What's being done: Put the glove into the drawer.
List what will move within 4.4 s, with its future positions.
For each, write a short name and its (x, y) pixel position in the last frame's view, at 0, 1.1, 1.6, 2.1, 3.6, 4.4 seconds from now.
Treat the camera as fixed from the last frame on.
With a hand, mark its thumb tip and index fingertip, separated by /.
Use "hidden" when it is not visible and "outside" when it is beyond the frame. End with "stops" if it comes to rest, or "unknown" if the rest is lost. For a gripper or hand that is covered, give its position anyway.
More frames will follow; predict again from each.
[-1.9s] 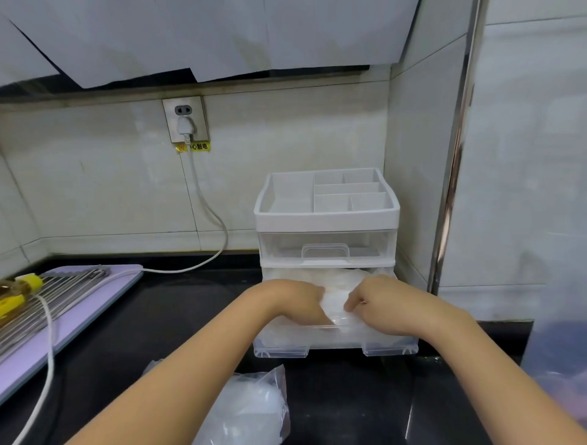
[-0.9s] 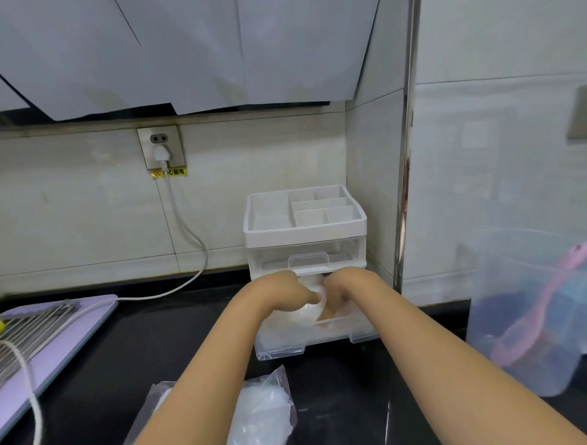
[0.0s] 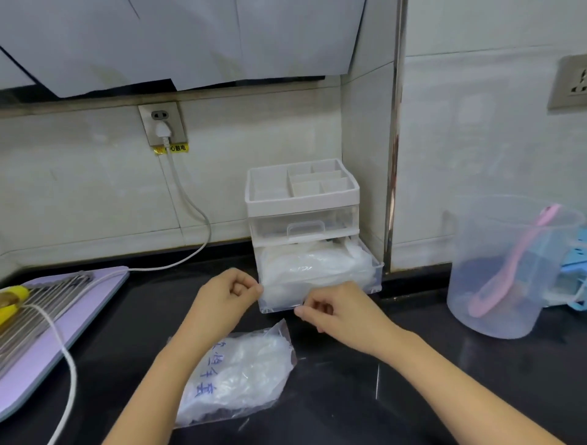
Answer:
clear plastic bag of gloves: (236, 374) (226, 380) (225, 382) (257, 360) stops
clear disposable glove: hidden (274, 350) (289, 295) (304, 265) (312, 260) (319, 270)
left hand: (261, 286)/(258, 289) (275, 376)/(276, 342) (287, 373)/(270, 345) (332, 283)/(287, 221) (287, 203)/(283, 203) (310, 276)/(309, 266)
right hand: (295, 309)/(305, 322) (273, 345)/(270, 346) (301, 235)/(296, 238) (306, 195)/(309, 201) (341, 238)/(349, 253) (326, 253)/(319, 260)

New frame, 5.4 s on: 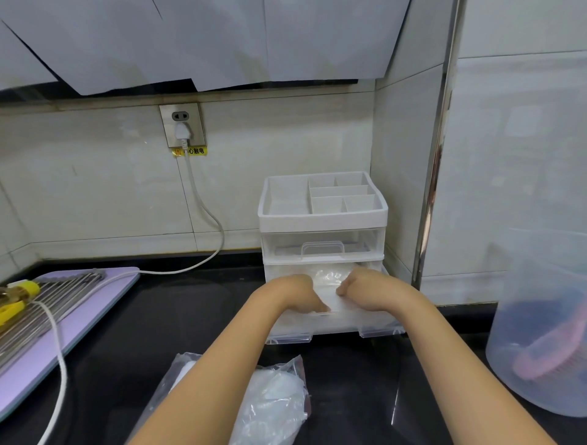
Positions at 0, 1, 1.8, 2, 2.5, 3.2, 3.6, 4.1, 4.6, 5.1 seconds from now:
clear plastic bag of gloves: (255, 404) (255, 404) (223, 430) (224, 425) (231, 422) (230, 418) (231, 413) (233, 411) (231, 392) (237, 401)
clear disposable glove: (328, 289) (318, 292) (317, 308) stops
clear disposable glove: hidden hidden hidden hidden hidden (275, 382) (270, 380) (265, 374) (250, 348) (257, 349)
left hand: (330, 306)/(312, 299) (323, 258)/(300, 262) (279, 396)/(280, 369) (273, 400)/(280, 382) (266, 400)/(265, 398) (254, 378)/(261, 387) (252, 374)/(256, 392) (262, 362)/(266, 364) (230, 328)/(241, 334) (254, 343)/(253, 338)
right hand: (349, 290)/(346, 304) (357, 287)/(352, 300) (281, 413)/(275, 397) (272, 387)/(270, 388) (269, 372)/(275, 377) (281, 383)/(260, 381) (262, 363)/(260, 365) (256, 355)/(258, 357) (294, 369)/(272, 356) (256, 339)/(260, 344)

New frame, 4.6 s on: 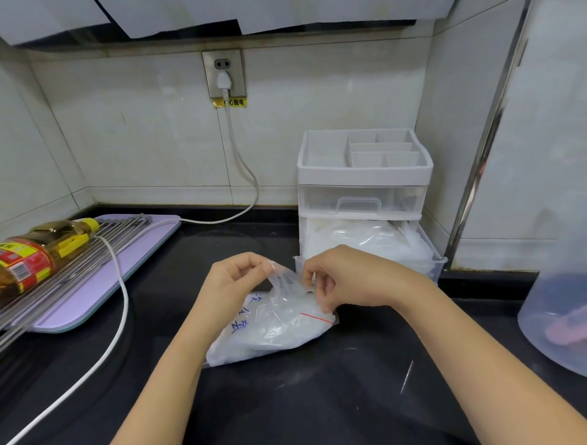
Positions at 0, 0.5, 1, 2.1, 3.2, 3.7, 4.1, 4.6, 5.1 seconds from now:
clear plastic bag of gloves: (268, 321) (274, 328) (270, 335) (279, 327) (279, 327) (279, 327) (279, 327) (279, 327) (258, 337)
clear disposable glove: (287, 284) (295, 284) (358, 229) (399, 220) (382, 242) (369, 236) (369, 235) (372, 242) (372, 242)
left hand: (270, 266)/(280, 272) (292, 279)/(291, 276) (311, 294)/(302, 300) (362, 209)/(357, 215) (359, 259)/(357, 249) (363, 259)/(342, 252) (357, 257)/(337, 230) (310, 242)/(296, 262) (314, 340)/(310, 312)
right hand: (327, 308)/(307, 294) (294, 277)/(297, 282) (395, 167)/(392, 162) (426, 156)/(409, 168) (381, 226)/(368, 231) (382, 245)/(360, 239) (385, 245)/(377, 244) (328, 234)/(339, 246) (330, 317)/(303, 300)

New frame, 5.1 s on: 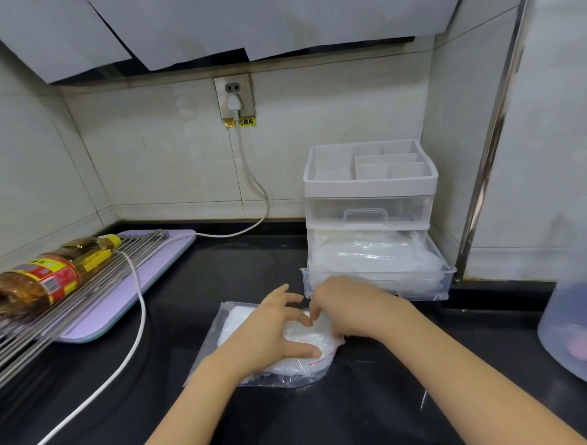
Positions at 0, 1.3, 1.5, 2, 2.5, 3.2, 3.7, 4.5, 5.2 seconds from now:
clear plastic bag of gloves: (266, 349) (269, 346) (268, 347) (291, 342) stops
clear disposable glove: hidden (315, 307) (318, 267) (371, 278) (376, 245) (374, 256) (358, 257) (377, 260) (372, 253)
left hand: (322, 353)/(318, 324) (315, 319)/(290, 326) (306, 322)/(285, 336) (371, 239)/(348, 223) (341, 225)/(344, 230) (374, 228)/(361, 227) (365, 225)/(354, 221) (372, 274)/(374, 252) (356, 267)/(348, 247)
right hand: (338, 329)/(311, 312) (305, 279)/(303, 291) (335, 204)/(331, 216) (354, 189)/(364, 198) (413, 158)/(412, 175) (398, 212)/(396, 213) (397, 255)/(387, 262) (400, 260)/(385, 268) (391, 261)/(395, 268)

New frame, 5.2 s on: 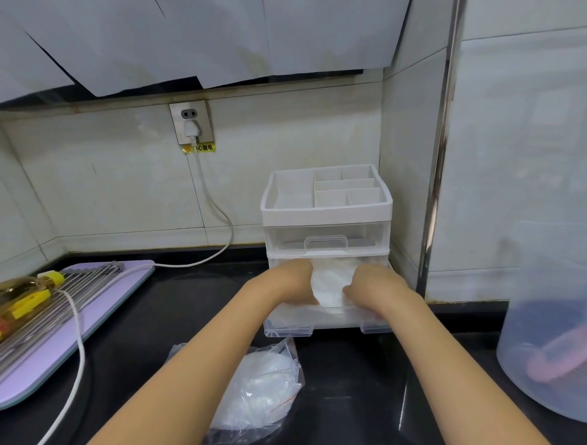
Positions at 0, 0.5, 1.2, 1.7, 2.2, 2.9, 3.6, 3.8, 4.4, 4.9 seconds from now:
clear plastic bag of gloves: (249, 390) (249, 390) (249, 390) (222, 400) (217, 401) (227, 400) (215, 404) (231, 395) stops
clear disposable glove: (331, 283) (338, 283) (317, 293) (317, 293) (317, 293) (317, 293) hidden hidden hidden hidden
clear disposable glove: hidden hidden hidden hidden hidden (269, 362) (290, 292) (297, 290) (315, 270) (326, 278)
left hand: (318, 297)/(310, 275) (341, 276)/(311, 256) (279, 255)/(278, 273) (262, 361)/(270, 362) (259, 351)/(273, 358) (259, 393)/(244, 396) (255, 367)/(256, 362) (263, 309)/(264, 275) (306, 230)/(295, 251) (319, 241)/(306, 250)
right hand: (354, 288)/(358, 296) (354, 287)/(359, 294) (312, 258)/(333, 274) (280, 381)/(284, 365) (261, 367)/(268, 375) (265, 339)/(285, 352) (313, 215)/(328, 244) (328, 201)/(333, 234) (351, 197)/(356, 192) (359, 235)/(359, 242)

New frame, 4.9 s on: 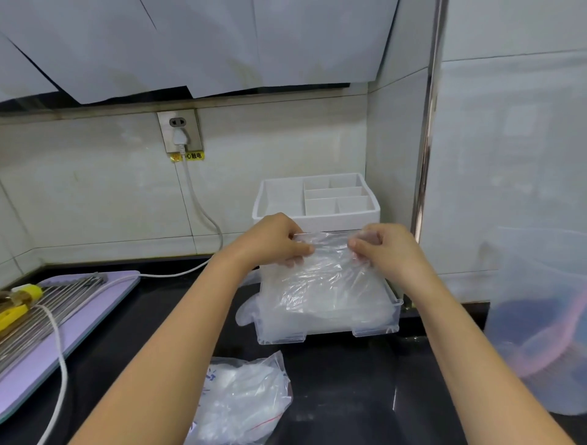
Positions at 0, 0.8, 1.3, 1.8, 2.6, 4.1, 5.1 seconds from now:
clear plastic bag of gloves: (237, 402) (237, 402) (237, 402) (237, 402) (237, 402) (216, 420) (235, 400)
clear disposable glove: (319, 284) (337, 288) (325, 283) (325, 289) (322, 295) (322, 295) hidden
clear disposable glove: hidden hidden hidden hidden hidden (298, 339) (317, 268)
left hand: (311, 248)/(299, 257) (323, 293)/(321, 301) (316, 299)/(321, 307) (324, 310)/(315, 305) (296, 261)/(290, 278) (269, 397)/(263, 387) (283, 240)/(283, 246)
right hand: (350, 242)/(350, 249) (350, 255)/(359, 245) (341, 294)/(335, 306) (339, 290)/(344, 275) (330, 234)/(344, 264) (339, 276)/(334, 283) (357, 211)/(352, 214)

